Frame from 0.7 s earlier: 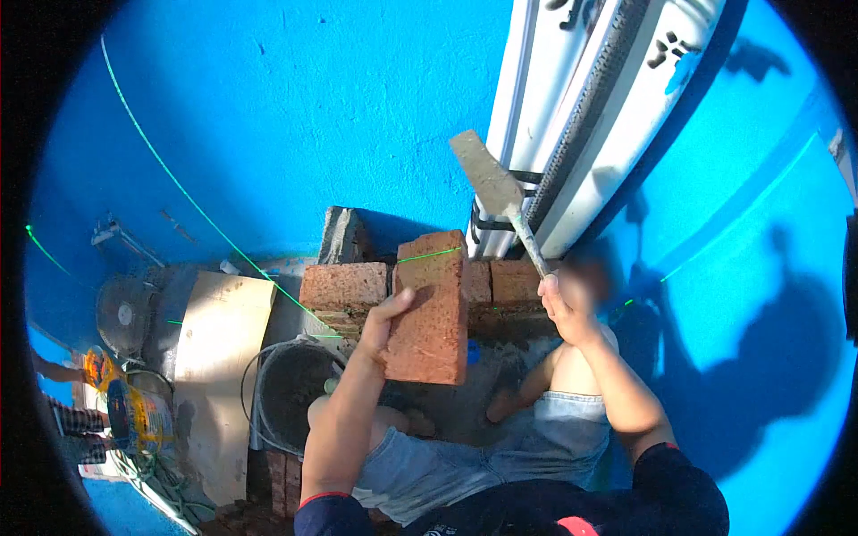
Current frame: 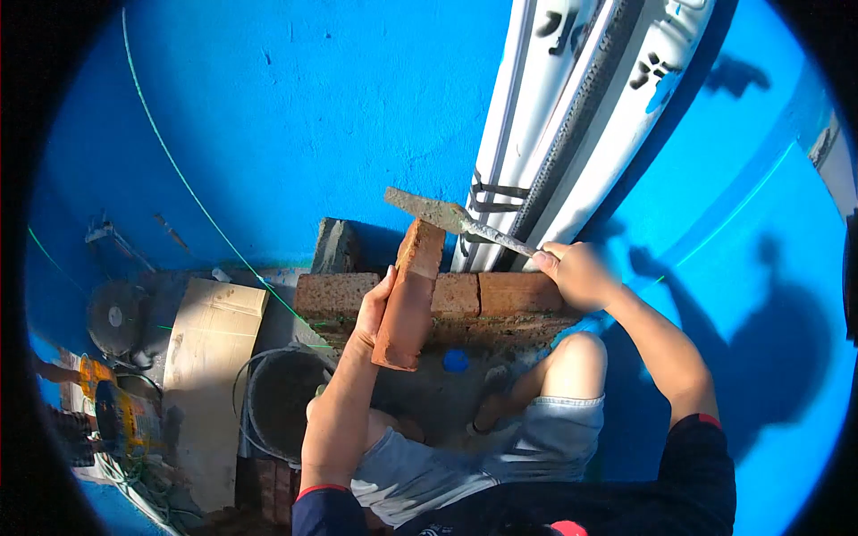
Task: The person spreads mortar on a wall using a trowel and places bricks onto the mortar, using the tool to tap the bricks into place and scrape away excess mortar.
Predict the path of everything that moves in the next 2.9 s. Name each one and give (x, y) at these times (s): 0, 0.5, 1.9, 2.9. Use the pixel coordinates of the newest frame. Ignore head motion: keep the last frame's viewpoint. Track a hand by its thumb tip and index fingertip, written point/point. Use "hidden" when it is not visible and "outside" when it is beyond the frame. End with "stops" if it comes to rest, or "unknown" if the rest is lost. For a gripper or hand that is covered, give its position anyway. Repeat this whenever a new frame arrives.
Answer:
red clay brick: (409, 296) (398, 296) (414, 316) (420, 315)
metal brick trowel: (463, 222) (488, 220) (457, 209) (469, 255)
left hand: (389, 264)/(424, 272) (378, 268)/(409, 278) (417, 292)/(412, 276) (420, 297)/(418, 274)
right hand: (538, 254)/(554, 265) (544, 248)/(558, 260) (522, 273)/(530, 275) (522, 287)/(537, 289)

